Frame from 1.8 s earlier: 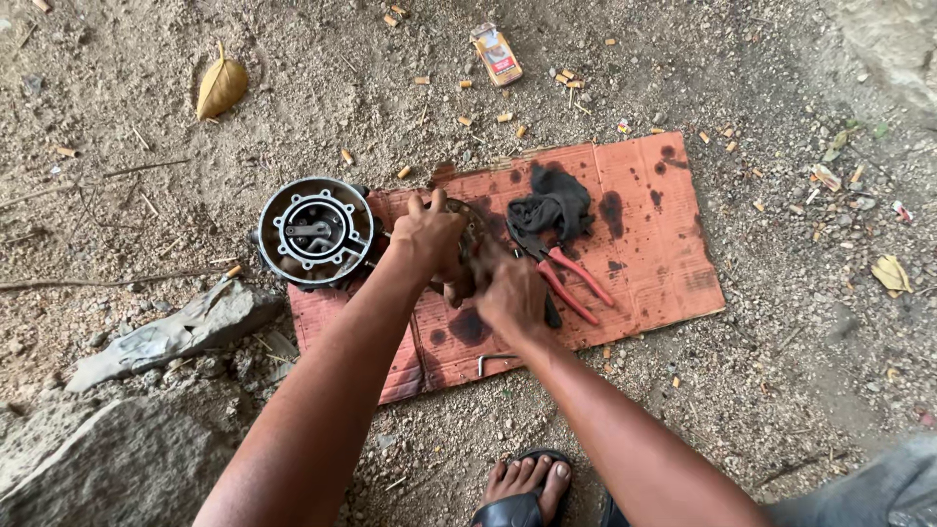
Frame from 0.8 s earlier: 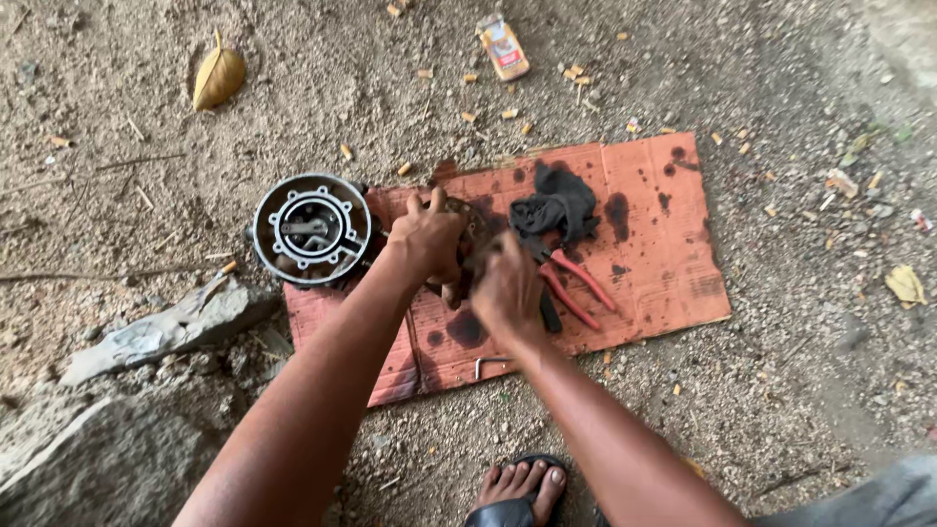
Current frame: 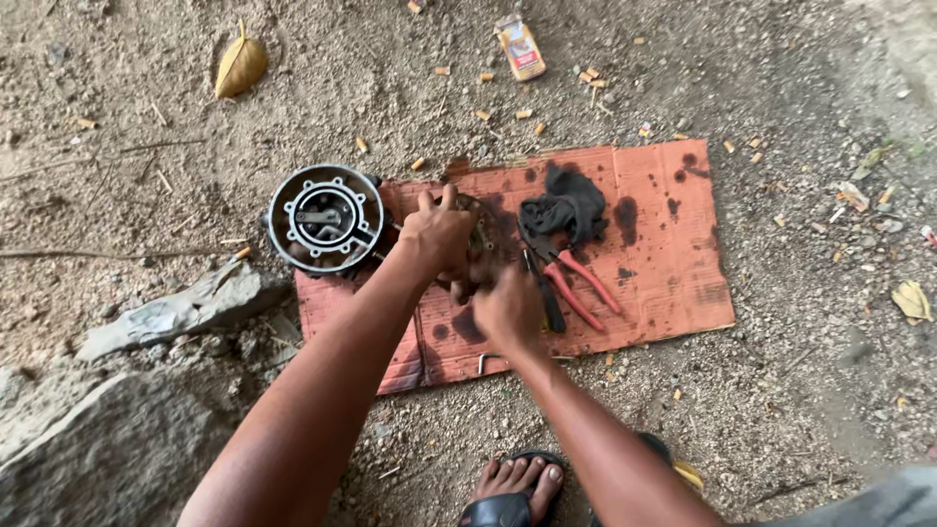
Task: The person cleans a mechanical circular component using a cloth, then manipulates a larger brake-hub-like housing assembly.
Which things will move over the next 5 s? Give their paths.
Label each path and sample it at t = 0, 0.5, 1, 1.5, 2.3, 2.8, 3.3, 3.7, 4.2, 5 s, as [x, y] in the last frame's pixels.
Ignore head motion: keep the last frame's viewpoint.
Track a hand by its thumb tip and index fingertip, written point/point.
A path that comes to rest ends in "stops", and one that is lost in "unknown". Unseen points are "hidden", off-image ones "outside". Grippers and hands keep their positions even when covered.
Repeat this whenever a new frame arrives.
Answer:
left hand: [457, 304]/[468, 224] [456, 285]/[471, 220] [462, 285]/[475, 213] [460, 298]/[467, 219] [459, 274]/[478, 222] [467, 298]/[475, 213] stops
right hand: [483, 272]/[483, 261] [489, 287]/[486, 273] [481, 273]/[486, 268] [493, 259]/[488, 244] [498, 270]/[494, 255] [492, 258]/[493, 254] [495, 260]/[495, 253] [498, 263]/[494, 249] [495, 258]/[496, 241] [497, 242]/[494, 238]

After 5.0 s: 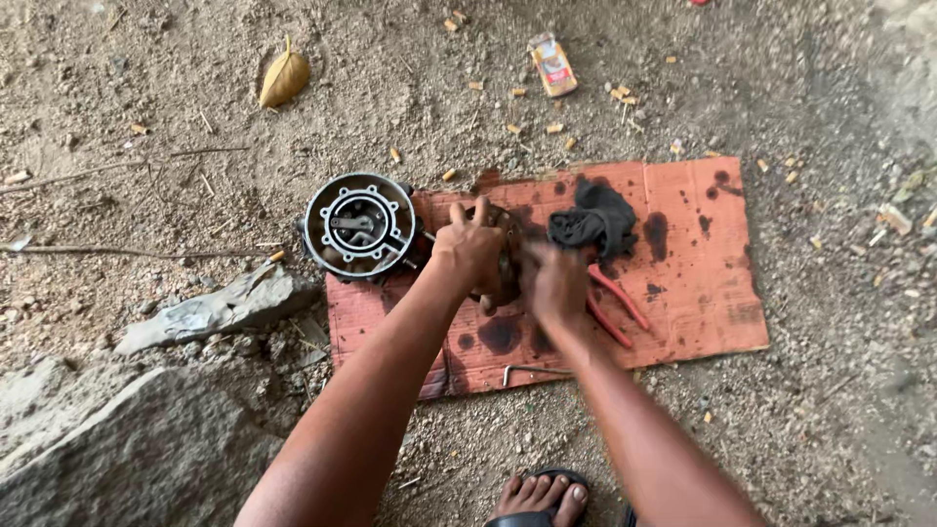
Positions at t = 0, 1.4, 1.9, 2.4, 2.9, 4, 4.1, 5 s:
dark cloth rag: [593, 221] [593, 221] [593, 221] [593, 221] [593, 221] [593, 221] [593, 221] [482, 279]
left hand: [489, 313]/[492, 246] [489, 317]/[486, 200] [482, 318]/[469, 200] [479, 310]/[477, 198] [483, 291]/[481, 193] [492, 298]/[471, 196] [495, 295]/[475, 192] [460, 295]/[479, 198]
right hand: [522, 261]/[519, 257] [538, 263]/[547, 256] [516, 267]/[512, 253] [504, 270]/[508, 249] [512, 265]/[511, 248] [514, 286]/[513, 279] [533, 280]/[539, 270] [474, 286]/[463, 268]

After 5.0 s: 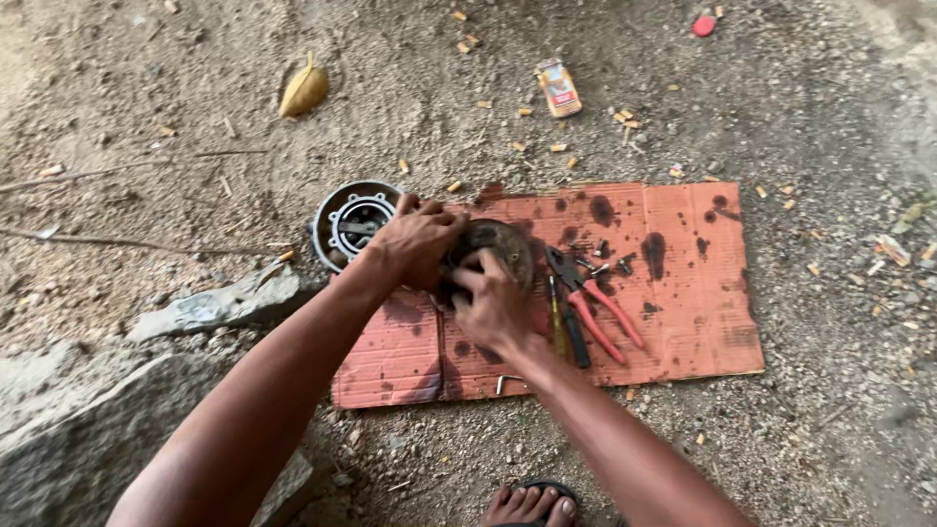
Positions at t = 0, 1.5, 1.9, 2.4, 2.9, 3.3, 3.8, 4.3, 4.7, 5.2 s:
round metal disc with holes: [490, 258] [480, 268] [476, 272] [477, 239] [285, 290] [323, 260] [614, 181] [594, 219] stops
round hub-like metal housing: [359, 225] [359, 225] [359, 225] [359, 225] [359, 225] [359, 225] [364, 231] [387, 244] [412, 250] [466, 274]
dark cloth rag: [458, 281] [553, 262] [590, 280] stops
small red sandpaper piece: hidden [530, 320] [530, 320] [530, 320] [530, 320] [530, 320] [530, 320] [530, 320] [535, 325] [571, 266]
left hand: [442, 302]/[466, 213] [448, 307]/[445, 228] [459, 293]/[458, 235] [452, 232]/[449, 184] [114, 119]/[133, 137] [146, 132]/[163, 155] [352, 200]/[320, 200] [371, 228]/[334, 244] [397, 231]/[363, 225] [444, 232]/[425, 220]
right hand: [455, 293]/[446, 275] [571, 272]/[563, 253] [509, 240]/[516, 239] [496, 237]/[517, 190] [302, 270]/[309, 242] [362, 242]/[367, 226] [598, 195]/[601, 197] [553, 281]/[562, 279] [527, 332]/[535, 324] [558, 270]/[561, 254]

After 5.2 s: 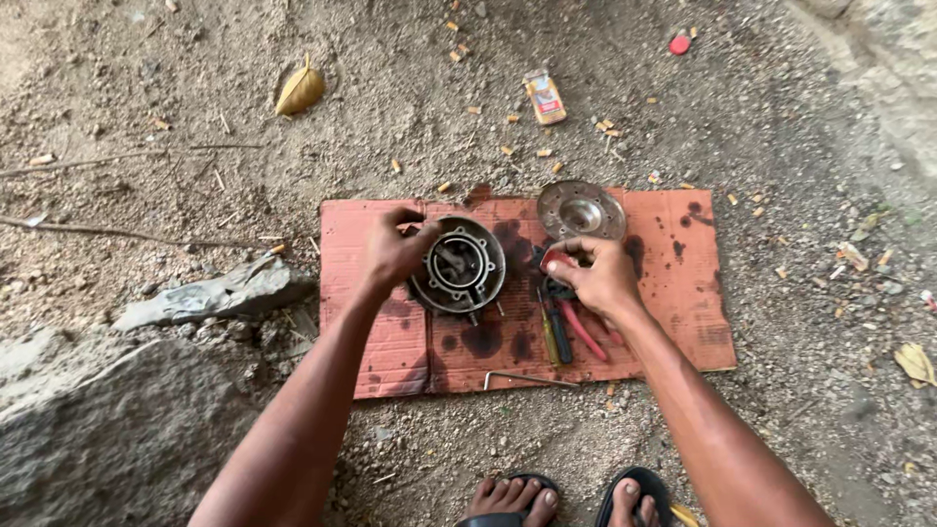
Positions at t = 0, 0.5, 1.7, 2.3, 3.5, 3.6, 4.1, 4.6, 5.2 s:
round hub-like metal housing: [457, 265] [454, 255] [448, 265] [423, 245] [459, 222] [458, 221] [461, 217] [461, 214] [464, 208]
small red sandpaper piece: [558, 261] [498, 238] [498, 225] hidden hidden hidden hidden hidden hidden
left hand: [437, 227]/[419, 217] [470, 245]/[422, 224] [471, 253]/[423, 228] [425, 238]/[380, 194] [457, 207]/[435, 167] [457, 210]/[435, 165] [461, 214]/[437, 163] [465, 214]/[441, 168] [482, 226]/[453, 170]
right hand: [546, 264]/[548, 250] [500, 244]/[499, 237] [492, 234]/[513, 234] [538, 243]/[530, 231] [469, 264]/[462, 265] [465, 270]/[458, 273] [475, 258]/[479, 228] [491, 243]/[502, 234] [487, 239]/[474, 238]

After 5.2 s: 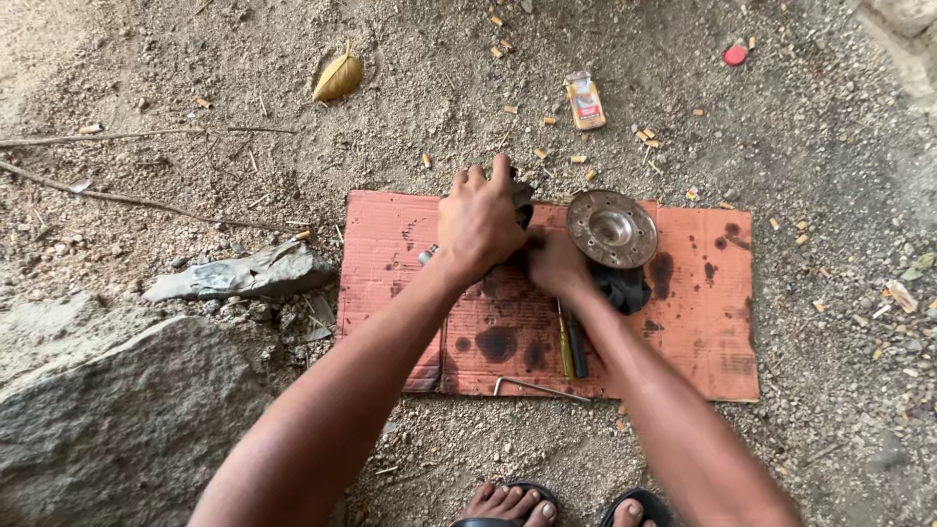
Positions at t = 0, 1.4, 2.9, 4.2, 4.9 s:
left hand: [519, 232]/[495, 173] [504, 218]/[490, 162] [498, 224]/[476, 170] [508, 224]/[487, 172] [508, 219]/[481, 170]
right hand: [523, 245]/[509, 242] [526, 235]/[524, 245] [528, 245]/[518, 251] [527, 244]/[525, 238] [535, 230]/[524, 231]

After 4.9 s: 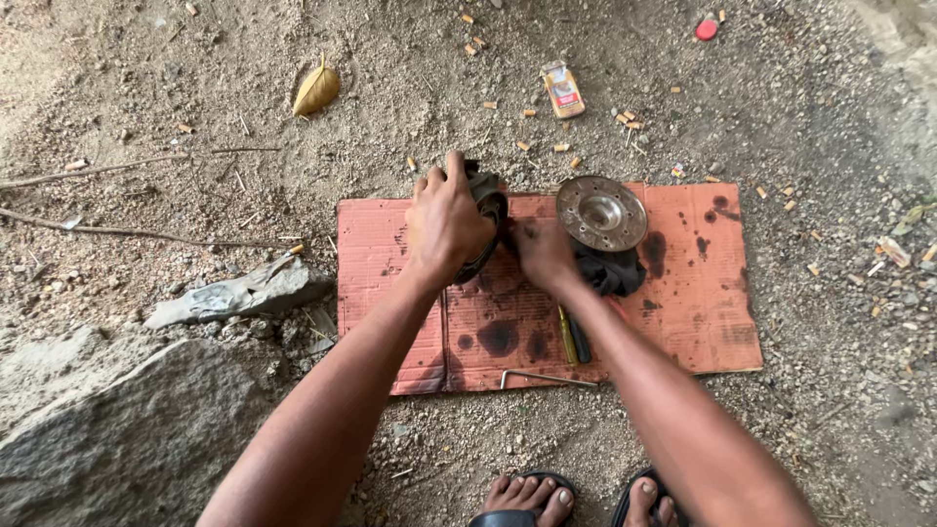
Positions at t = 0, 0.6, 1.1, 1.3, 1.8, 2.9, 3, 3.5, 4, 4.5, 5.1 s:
right hand: [515, 221]/[505, 224] [510, 203]/[522, 219] [521, 208]/[522, 214] [522, 208]/[529, 210] [513, 207]/[519, 224] [525, 240]/[519, 245] [513, 236]/[505, 231] [502, 262]/[492, 263] [485, 276]/[485, 295] [487, 281]/[480, 289] [493, 275]/[492, 271]

